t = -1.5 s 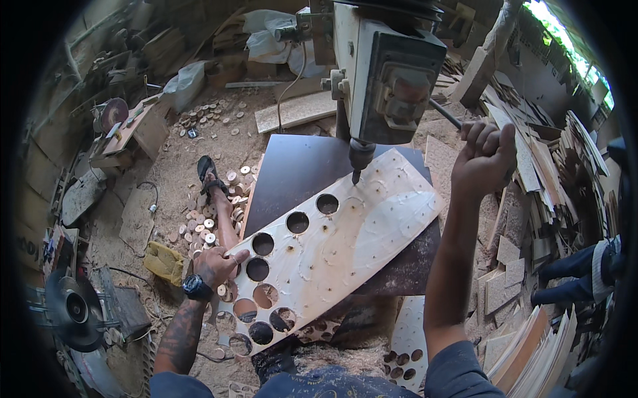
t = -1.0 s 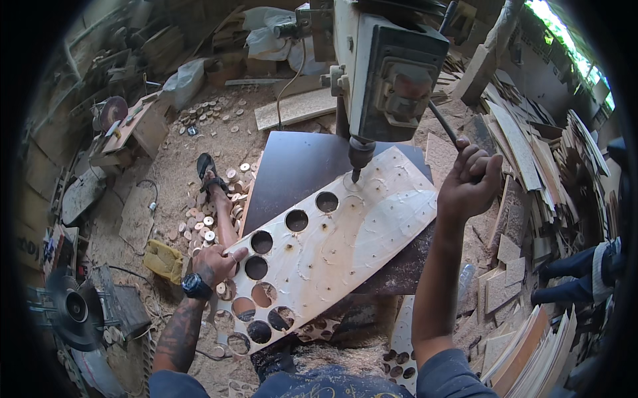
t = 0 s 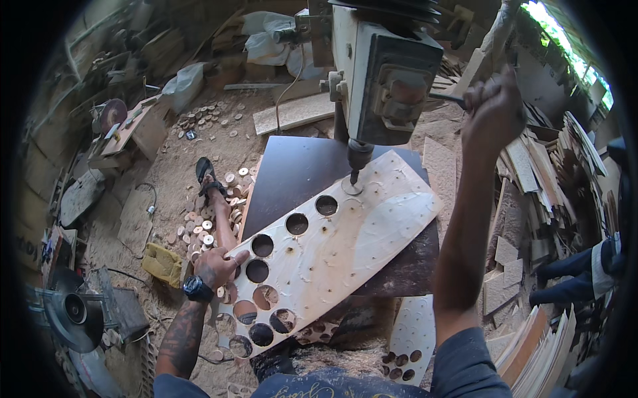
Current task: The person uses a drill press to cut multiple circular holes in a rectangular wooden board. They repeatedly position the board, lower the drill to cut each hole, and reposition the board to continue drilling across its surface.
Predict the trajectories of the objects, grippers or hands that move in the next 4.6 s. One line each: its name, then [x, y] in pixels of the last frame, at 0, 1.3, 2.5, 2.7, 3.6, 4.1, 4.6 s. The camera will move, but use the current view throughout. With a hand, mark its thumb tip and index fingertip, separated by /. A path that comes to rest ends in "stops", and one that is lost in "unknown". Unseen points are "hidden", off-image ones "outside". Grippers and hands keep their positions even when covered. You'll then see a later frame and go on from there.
wooden board with circular holes: [324, 250] [310, 267] [311, 267] [311, 267] [315, 269] [263, 252] [246, 245]
drill press feed lever: [451, 99] [449, 108] [441, 127] [442, 127] [454, 63] [449, 48] [451, 49]
left hand: [247, 255]/[229, 261] [228, 283]/[211, 293] [230, 281]/[212, 291] [230, 281]/[214, 292] [234, 271]/[224, 291] [188, 276]/[182, 293] [176, 275]/[173, 295]
right hand: [505, 68]/[492, 93] [508, 98]/[495, 127] [494, 160]/[467, 172] [497, 157]/[469, 171] [468, 8]/[467, 26] outside/[450, 12] outside/[454, 13]

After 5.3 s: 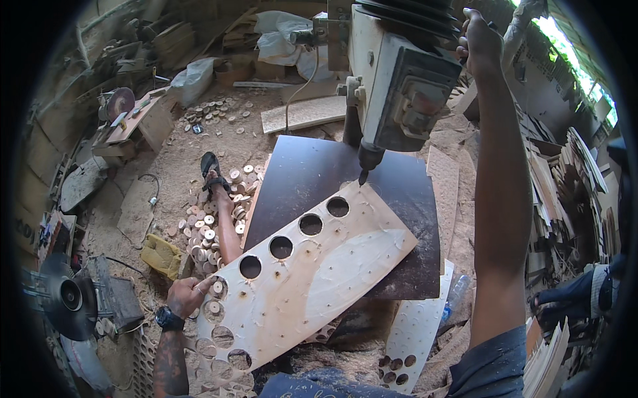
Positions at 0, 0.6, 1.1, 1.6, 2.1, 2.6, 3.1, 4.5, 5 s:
wooden board with circular holes: [297, 283] [300, 281] [300, 282] [301, 282] [301, 281] [302, 280] [302, 281] [304, 265] [307, 267]
drill press feed lever: [464, 63] [465, 82] [454, 129] [449, 136] [449, 137] [452, 132] [464, 61] [464, 56] [460, 119]
left hand: [209, 281]/[198, 292] [212, 282]/[202, 295] [213, 281]/[200, 299] [214, 282]/[201, 301] [214, 283]/[202, 301] [215, 284]/[202, 301] [215, 282]/[207, 293] [216, 267]/[209, 279] [219, 273]/[213, 286]
right hand: [467, 10]/[467, 26] [490, 29]/[489, 49] [505, 143]/[484, 164] [495, 167]/[469, 181] [497, 174]/[467, 183] [512, 153]/[483, 168] [466, 11]/[466, 26] [470, 10]/[469, 24] [515, 105]/[501, 128]

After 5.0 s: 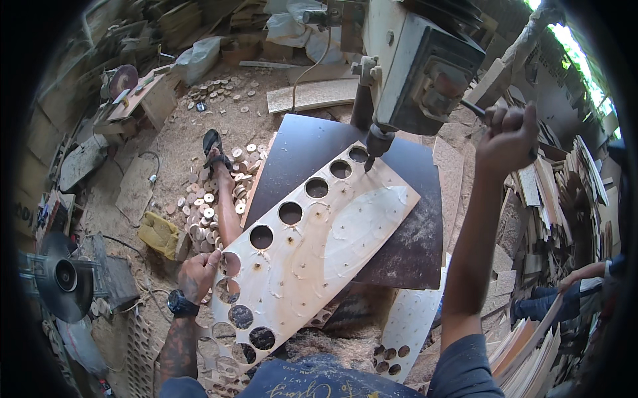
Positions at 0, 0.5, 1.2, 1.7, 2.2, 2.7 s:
wooden board with circular holes: [307, 250] [308, 252] [310, 251] [319, 245] [314, 231] [317, 233]
drill press feed lever: [475, 109] [463, 130] [478, 94] [480, 53] [481, 71] [468, 118]
left hand: [218, 252]/[210, 266] [218, 254]/[212, 270] [220, 259]/[213, 274] [231, 241]/[219, 258] [226, 219]/[215, 234] [239, 231]/[220, 239]
right hand: [530, 102]/[515, 123] [511, 163]/[484, 169] [528, 64]/[516, 83] [481, 5]/[481, 18] [505, 22]/[501, 38] [520, 133]/[496, 150]

